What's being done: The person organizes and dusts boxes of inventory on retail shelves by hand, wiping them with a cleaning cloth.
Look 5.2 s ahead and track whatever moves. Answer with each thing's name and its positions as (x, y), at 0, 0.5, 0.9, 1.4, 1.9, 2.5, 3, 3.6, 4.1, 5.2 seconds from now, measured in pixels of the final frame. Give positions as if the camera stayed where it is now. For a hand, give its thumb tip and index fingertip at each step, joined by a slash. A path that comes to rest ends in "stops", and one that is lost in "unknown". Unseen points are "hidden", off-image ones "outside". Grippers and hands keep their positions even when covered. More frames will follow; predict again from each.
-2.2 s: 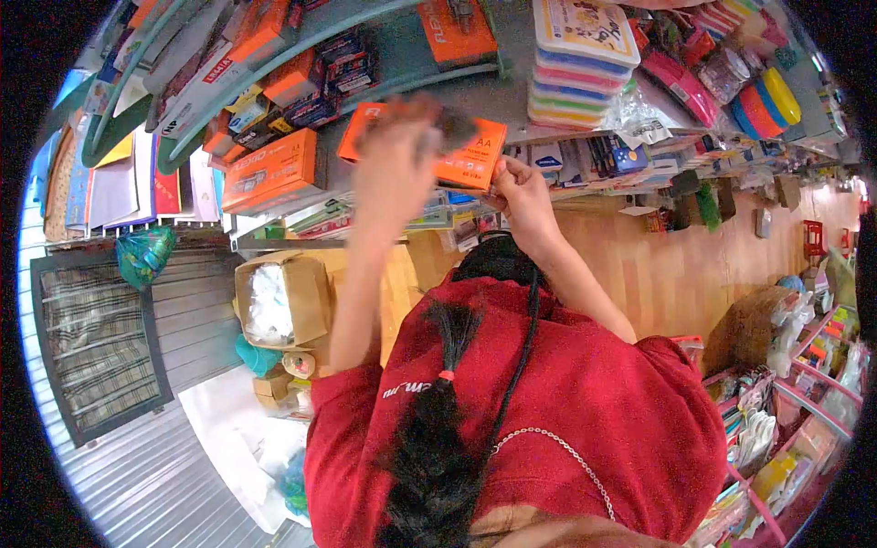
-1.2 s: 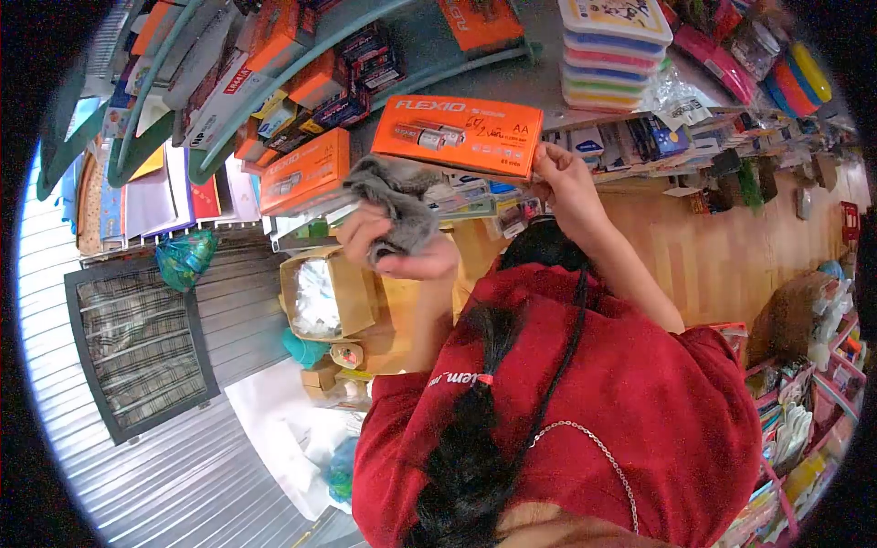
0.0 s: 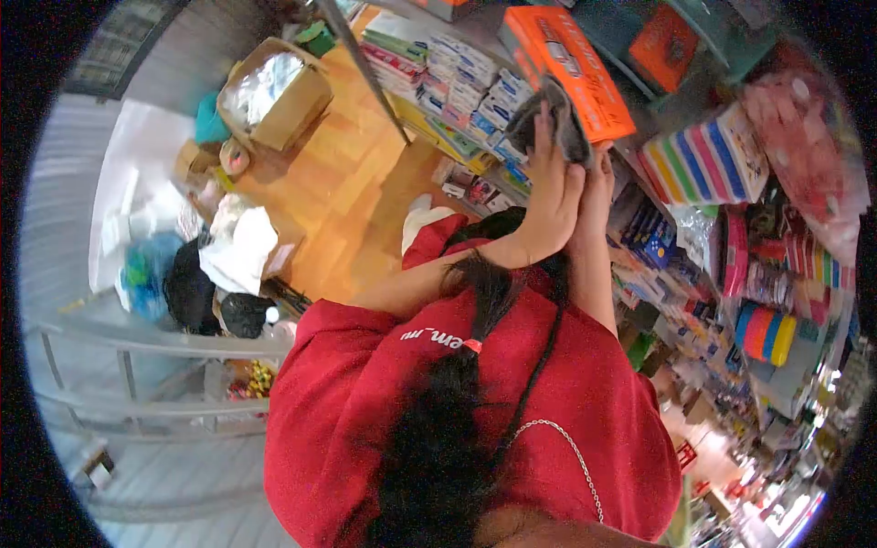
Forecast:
grey cleaning cloth: (551, 121) (545, 119) (542, 63) (547, 40) (549, 8) (530, 17) (539, 39) (523, 174) (601, 74) (555, 50)
large orange Flexio AA battery box: (569, 71) (576, 72) (582, 73) (596, 86) (589, 85) (589, 78) (564, 100) (575, 186) (545, 186) (517, 168)
left hand: (582, 167)/(552, 110) (577, 155)/(561, 103) (584, 112)/(560, 68) (593, 83)/(561, 29) (553, 33)/(555, 12) (526, 35)/(527, 16) (528, 38)/(547, 29) (493, 224)/(528, 146) (569, 81)/(592, 53) (509, 50)/(544, 37)
right hand: (602, 133)/(581, 124) (604, 133)/(585, 123) (605, 136)/(585, 124) (607, 141)/(586, 133) (620, 145)/(595, 131) (624, 129)/(624, 133) (622, 152)/(601, 150) (646, 178)/(611, 140) (613, 141)/(591, 123) (577, 116)/(583, 105)

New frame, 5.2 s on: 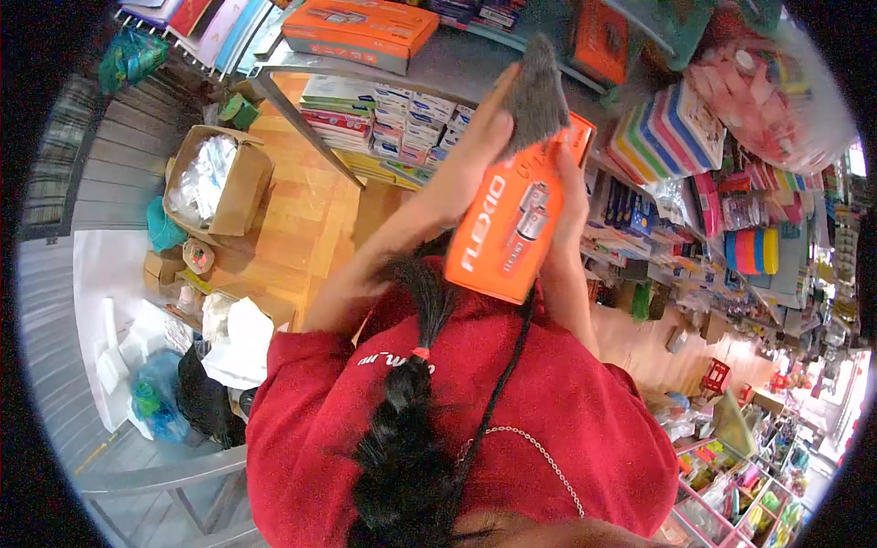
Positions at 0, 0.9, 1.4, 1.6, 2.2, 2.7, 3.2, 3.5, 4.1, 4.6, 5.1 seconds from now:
grey cleaning cloth: (536, 96) (461, 210) (454, 208) (448, 145) (452, 142) (516, 132) (494, 98) (498, 135) (450, 149) (384, 92) (277, 9)
large orange Flexio AA battery box: (518, 208) (554, 150) (550, 145) (522, 166) (543, 148) (520, 177) (494, 190) (535, 157) (543, 132) (482, 60) outside
left hand: (503, 112)/(515, 79) (439, 194)/(485, 180) (432, 180)/(478, 166) (433, 149)/(478, 143) (448, 168)/(463, 135) (488, 164)/(507, 94) (474, 129)/(480, 71) (465, 154)/(487, 97) (456, 188)/(447, 109) (439, 134)/(358, 51) (305, 16)/outside
right hand: (562, 148)/(556, 128) (613, 108)/(546, 76) (609, 102)/(539, 75) (577, 124)/(536, 101) (597, 108)/(553, 89) (562, 125)/(554, 106) (542, 122)/(545, 105) (576, 106)/(558, 90) (592, 98)/(579, 85) (560, 52)/(564, 50) (421, 5)/(476, 12)

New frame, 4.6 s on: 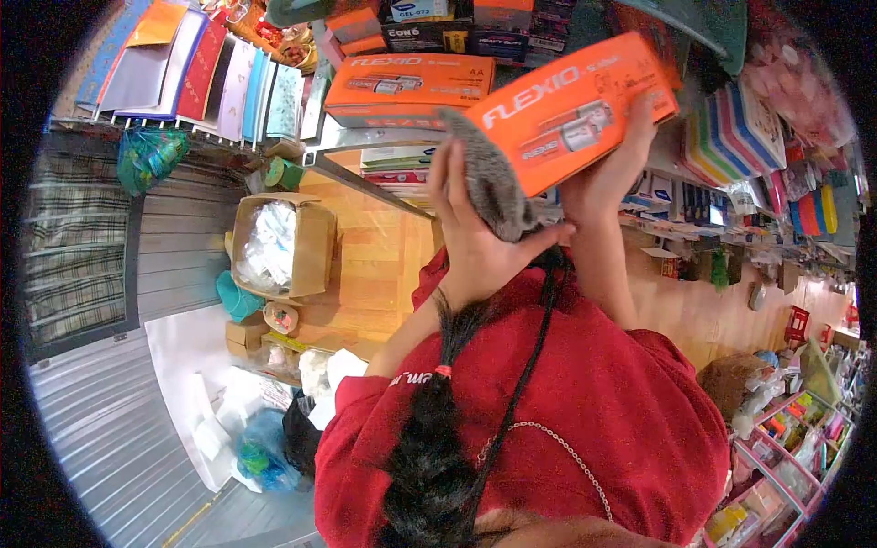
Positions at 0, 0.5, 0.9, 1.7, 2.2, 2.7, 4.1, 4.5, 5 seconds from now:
grey cleaning cloth: (493, 185) (317, 96) (332, 83) (269, 150) (276, 168) (292, 175) (687, 196) (720, 207) (716, 227)
large orange Flexio AA battery box: (567, 115) (442, 50) (424, 57) (414, 57) stops
small orange and grey battery box: (503, 11) (503, 11) (503, 11) (503, 11) (503, 11) outside (626, 129) (691, 133) (726, 169)
left hand: (556, 215)/(453, 145) (355, 99)/(319, 82) (335, 95)/(326, 59) (271, 128)/(260, 131) (280, 147)/(266, 147) (299, 159)/(289, 154) (681, 237)/(683, 160) (704, 241)/(708, 168) (725, 281)/(689, 185)
right hand: (646, 100)/(636, 82) (501, 74)/(549, 63) (470, 100)/(511, 85) (622, 23)/(645, 13) (485, 10)/outside (469, 6)/outside (665, 197)/(639, 152) (719, 197)/(691, 142) (745, 229)/(735, 162)

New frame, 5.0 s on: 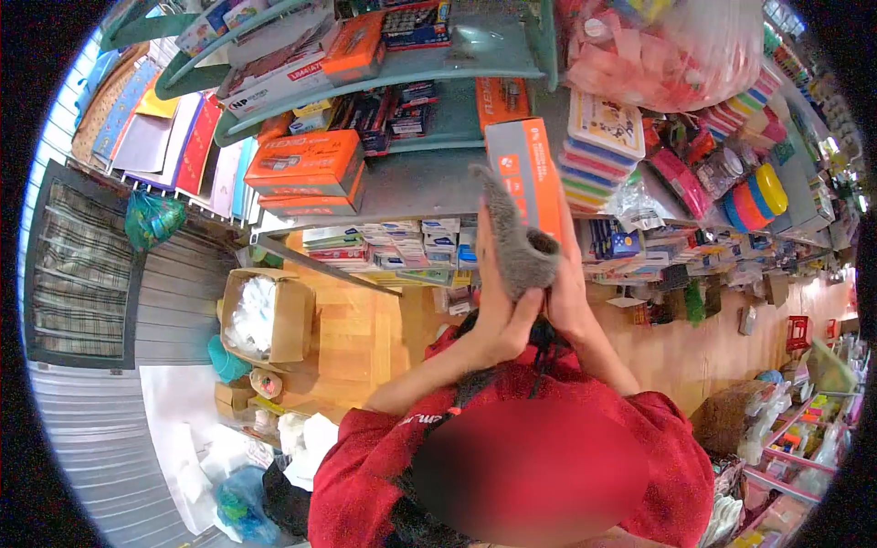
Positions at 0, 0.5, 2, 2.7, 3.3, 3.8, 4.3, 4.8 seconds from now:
grey cleaning cloth: (518, 244) (468, 190) (482, 178) (498, 202) (478, 164) (440, 164) (472, 188) (476, 164)
small orange and grey battery box: (528, 185) (509, 262) (516, 217) (527, 184) (511, 211) (497, 235) (513, 257) (500, 232)
left hand: (535, 293)/(488, 214) (455, 231)/(441, 162) (481, 223)/(456, 167) (484, 236)/(471, 181) (460, 207)/(455, 157) (447, 201)/(436, 157) (450, 235)/(468, 168) (475, 170)/(473, 161)
right hand: (541, 234)/(544, 174) (522, 304)/(524, 208) (533, 223)/(535, 176) (544, 189)/(538, 151) (525, 214)/(523, 171) (509, 224)/(479, 213) (518, 222)/(467, 238) (541, 212)/(489, 212)

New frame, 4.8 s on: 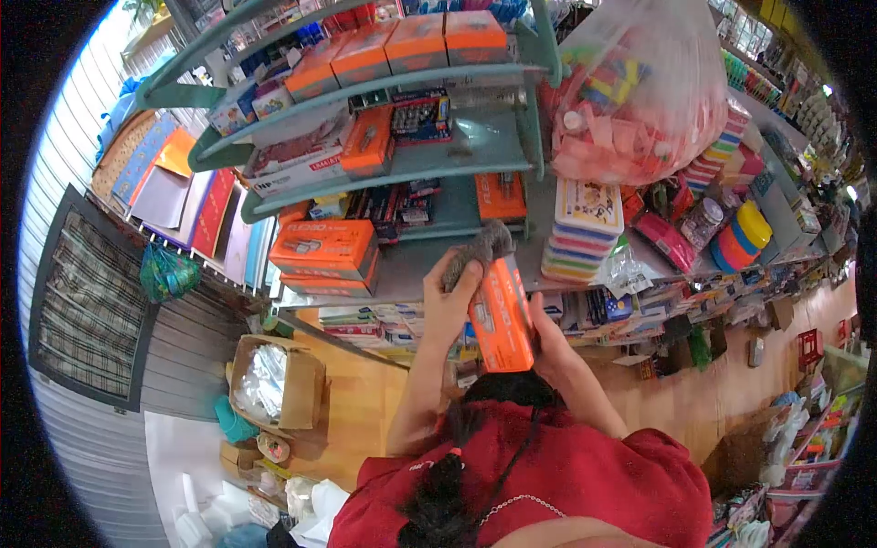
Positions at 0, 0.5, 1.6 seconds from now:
grey cleaning cloth: (477, 255) (523, 279) (492, 273)
small orange and grey battery box: (500, 312) (511, 304) (494, 352)
left hand: (475, 261)/(474, 251) (518, 316)/(527, 276) (486, 300)/(485, 259)
right hand: (534, 293)/(490, 294) (537, 291)/(508, 278) (515, 311)/(482, 302)

